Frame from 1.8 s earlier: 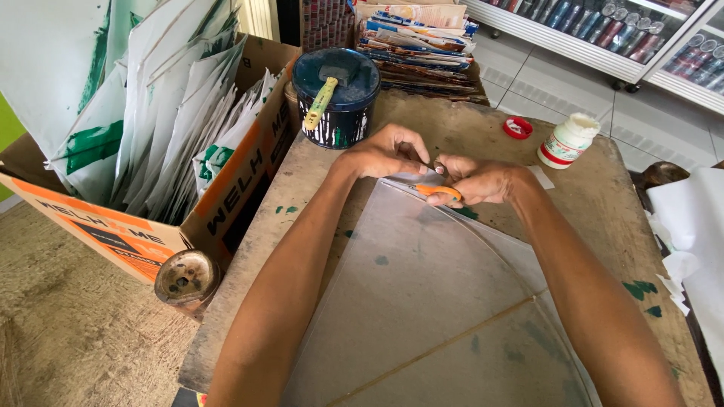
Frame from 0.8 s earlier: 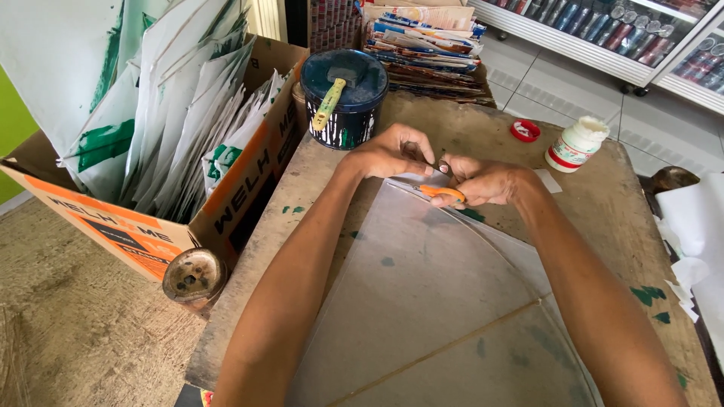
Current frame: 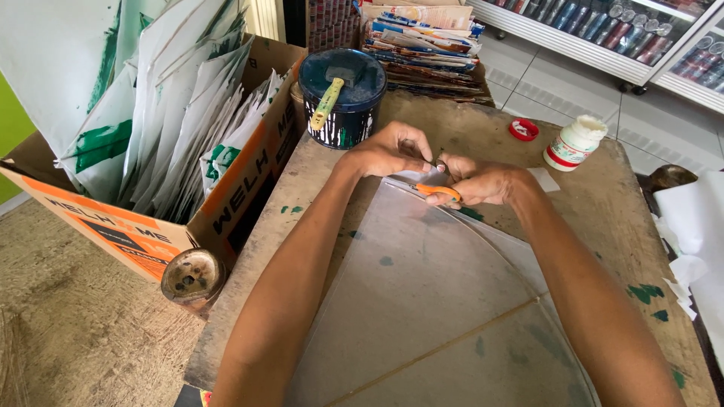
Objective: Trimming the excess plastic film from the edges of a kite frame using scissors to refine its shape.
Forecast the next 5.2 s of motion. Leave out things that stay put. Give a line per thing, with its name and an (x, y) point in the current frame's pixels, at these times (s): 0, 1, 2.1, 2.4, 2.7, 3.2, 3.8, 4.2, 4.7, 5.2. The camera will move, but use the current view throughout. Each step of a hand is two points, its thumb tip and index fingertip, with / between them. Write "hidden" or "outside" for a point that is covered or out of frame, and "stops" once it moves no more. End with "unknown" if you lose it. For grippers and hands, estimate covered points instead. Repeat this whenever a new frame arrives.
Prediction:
orange-handled scissors: (425, 189) (534, 195) (671, 217) (653, 211) (660, 207) outside outside outside outside outside
translucent kite with bamboo frame: (441, 312) (444, 338) stops
strip of white plastic film: (425, 176) (480, 158) (603, 212) (608, 192) (616, 215) (695, 279) (716, 347) (719, 346) outside (702, 309)
left hand: (432, 172)/(435, 160) (444, 178)/(442, 166) (618, 224)/(597, 227) (617, 197)/(619, 203) (612, 200)/(633, 220) (691, 284)/(709, 296) outside/(713, 345) (716, 340)/(723, 341) outside (705, 285)/(689, 294)
right hand: (429, 208)/(433, 179) (513, 217)/(563, 186) (621, 227)/(690, 211) (618, 229)/(680, 212) (621, 225)/(681, 213) outside outside outside outside outside

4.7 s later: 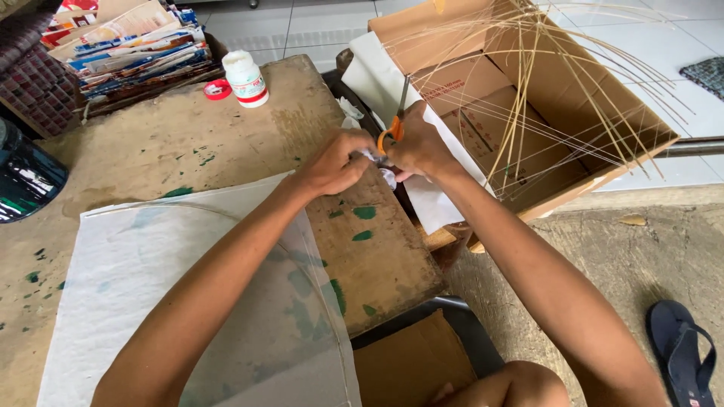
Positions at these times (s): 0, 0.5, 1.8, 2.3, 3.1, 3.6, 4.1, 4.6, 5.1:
orange-handled scissors: (396, 124) (381, 104) (366, 101) (323, 77) (292, 79) (293, 89) (281, 92) stops
translucent kite with bamboo frame: (201, 301) (201, 301) (201, 301) (201, 301) (201, 301) (201, 301) (201, 301) (225, 307) (229, 309)
left hand: (364, 153)/(382, 158) (353, 128)/(349, 142) (352, 119)/(348, 131) (304, 96)/(310, 102) (289, 92)/(287, 103) (284, 95)/(290, 109) (262, 168)/(260, 170) (232, 225)/(244, 223) (230, 219)/(235, 220)
right hand: (389, 146)/(407, 125) (375, 131)/(389, 97) (365, 129)/(374, 94) (335, 103)/(342, 67) (299, 93)/(307, 57) (296, 91)/(307, 60) (278, 147)/(271, 112) (258, 197)/(233, 161) (248, 233)/(225, 190)

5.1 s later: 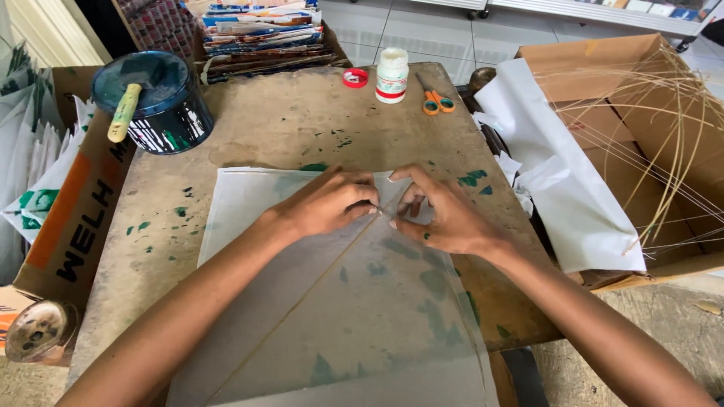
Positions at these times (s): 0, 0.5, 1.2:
translucent kite with bamboo frame: (337, 288) (314, 254) (319, 232)
left hand: (374, 206)/(378, 208) (321, 167)/(321, 167) (314, 179)/(312, 149)
right hand: (397, 225)/(387, 179) (375, 182)/(360, 142) (331, 176)/(330, 144)

